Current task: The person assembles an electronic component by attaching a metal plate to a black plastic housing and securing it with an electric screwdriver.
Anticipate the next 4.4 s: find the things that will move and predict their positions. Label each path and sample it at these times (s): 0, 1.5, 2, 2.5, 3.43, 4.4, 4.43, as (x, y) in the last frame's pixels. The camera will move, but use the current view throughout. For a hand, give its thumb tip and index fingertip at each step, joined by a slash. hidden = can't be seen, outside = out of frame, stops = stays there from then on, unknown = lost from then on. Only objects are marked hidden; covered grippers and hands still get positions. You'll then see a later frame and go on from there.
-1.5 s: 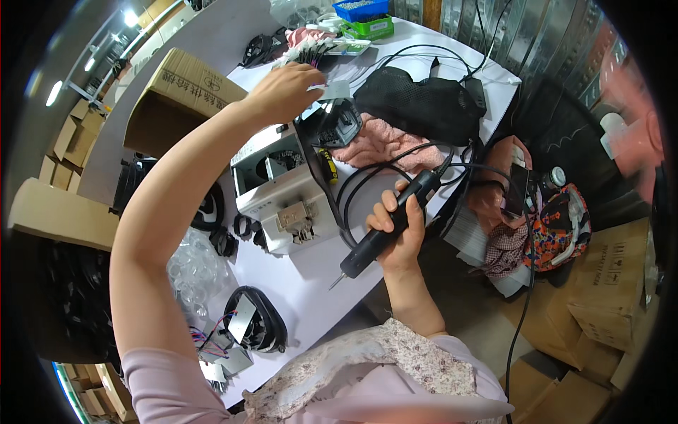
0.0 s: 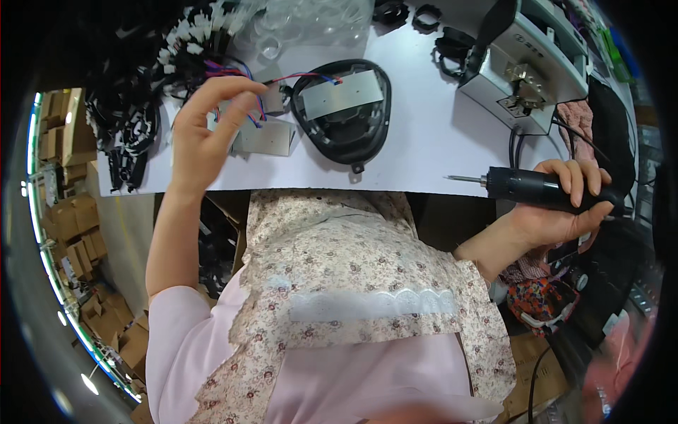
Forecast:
black electric screwdriver: (551, 191) (516, 71) (455, 49) (387, 35) (563, 54) (618, 143) (619, 146)
metal plate with wires: (342, 94) (332, 71) (343, 95) (344, 95) (346, 98) stops
left hand: (251, 99)/(257, 85) (303, 104)/(308, 69) (315, 124)/(325, 91) (317, 124)/(326, 94) (316, 128)/(324, 99) stops
right hand: (608, 217)/(606, 180) (624, 71)/(597, 41) outside outside unknown

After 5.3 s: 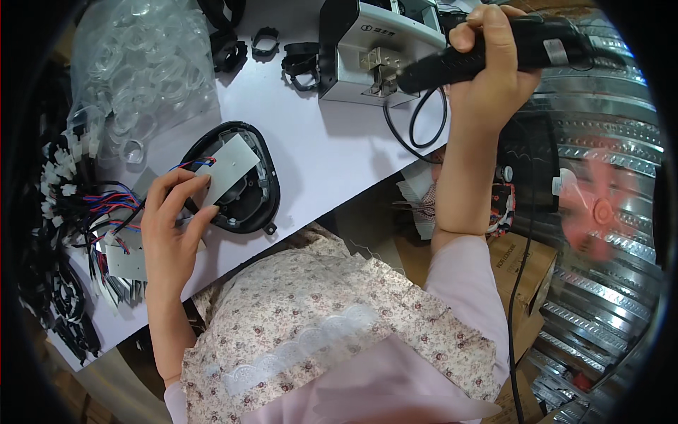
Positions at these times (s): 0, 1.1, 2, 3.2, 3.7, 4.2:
black electric screwdriver: (487, 55) (472, 80) (174, 138) (408, 103) (409, 126) (421, 94)
metal plate with wires: (227, 169) (230, 168) (231, 170) (233, 160) (233, 160) (226, 155)
left hand: (211, 211)/(203, 179) (211, 213)/(203, 182) (214, 206)/(192, 173) (501, 362)/(504, 339) (496, 336)/(510, 317) (246, 217)/(236, 207)
right hand: (518, 27)/(518, 14) (506, 19)/outside (118, 78)/(109, 40) (461, 69)/(449, 45) (446, 83)/(448, 58) (480, 64)/(478, 45)

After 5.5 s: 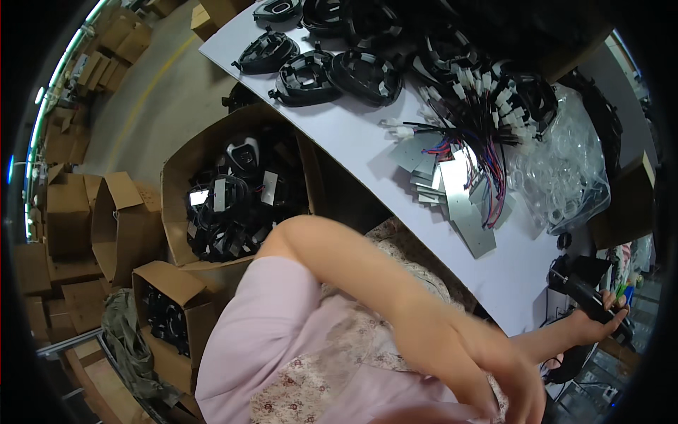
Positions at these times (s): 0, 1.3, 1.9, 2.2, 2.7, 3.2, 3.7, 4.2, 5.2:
black electric screwdriver: (588, 301) (561, 271) (555, 273) (553, 274) (541, 279) stops
black plastic housing: hidden (569, 120) (517, 92) (520, 86) (572, 219) (485, 274) stops
clear plastic lens: hidden hidden hidden hidden hidden hidden hidden (551, 193) (537, 252)
left hand: outside (531, 165)/(534, 162) (520, 82)/(514, 64) (519, 62)/(514, 54) (592, 197)/(603, 202) (531, 267)/(538, 269) (550, 192)/(552, 181) (550, 195)/(550, 186) (531, 240)/(548, 245)
right hand: (622, 315)/(622, 308) (561, 251)/(563, 245) (554, 254)/(559, 244) (553, 254)/(557, 244) (547, 246)/(546, 244) (540, 258)/(542, 255) stops

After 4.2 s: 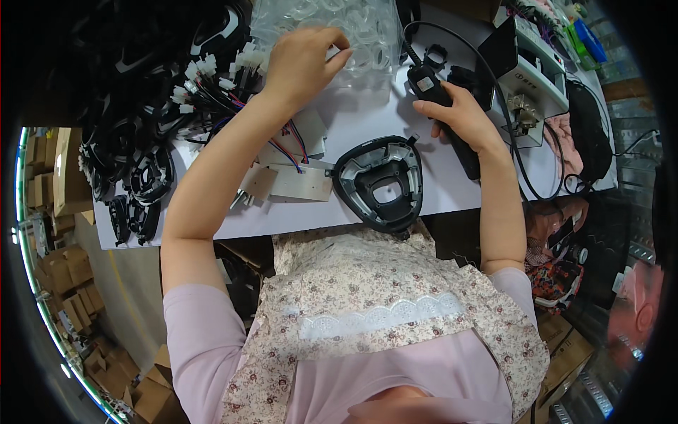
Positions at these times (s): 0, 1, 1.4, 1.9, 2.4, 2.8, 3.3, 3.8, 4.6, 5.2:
black electric screwdriver: (447, 122) (449, 122) (447, 122) (448, 121) (448, 122) (446, 120) (457, 155) (450, 184) (437, 199) (427, 192)
black plastic housing: (379, 183) (379, 183) (379, 183) (379, 183) (379, 183) (379, 183) (379, 183) (384, 163) (380, 167) (377, 153)
clear plastic lens: (337, 55) (366, 133) (360, 154) (374, 165) (389, 191) (389, 187) (376, 152) stops
black plastic retaining ring: hidden hidden hidden hidden hidden hidden (411, 123) (378, 163) (379, 171) (376, 154)
left hand: (347, 54)/(339, 47) (353, 127)/(378, 107) (355, 147)/(359, 140) (365, 161)/(364, 151) (381, 187)/(370, 180) (381, 181)/(372, 168) (404, 153)/(408, 104) (383, 174)/(374, 138) (382, 184)/(374, 155) (381, 165)/(369, 136)
right hand: (417, 106)/(424, 103) (416, 106)/(423, 101) (415, 105)/(421, 100) (416, 106)/(421, 96) (415, 106)/(421, 100) (418, 103)/(423, 102) (425, 162)/(426, 140) (431, 184)/(420, 160) (414, 200)/(407, 174) (404, 187)/(404, 159)

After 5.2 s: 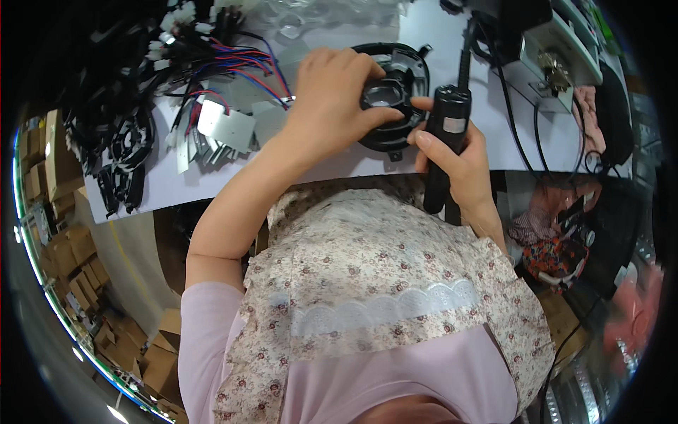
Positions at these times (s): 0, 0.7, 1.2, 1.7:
black electric screwdriver: (444, 146) (469, 146) (582, 167) (636, 133)
metal plate with wires: (269, 119) (294, 118) (281, 89) (306, 49)
left hand: (389, 111)/(376, 76) (282, 149)/(280, 106) (255, 128)/(240, 86) (284, 90)/(270, 49)
right hand: (417, 138)/(417, 106) (451, 127)/(438, 95) (624, 193)/(626, 152) unknown

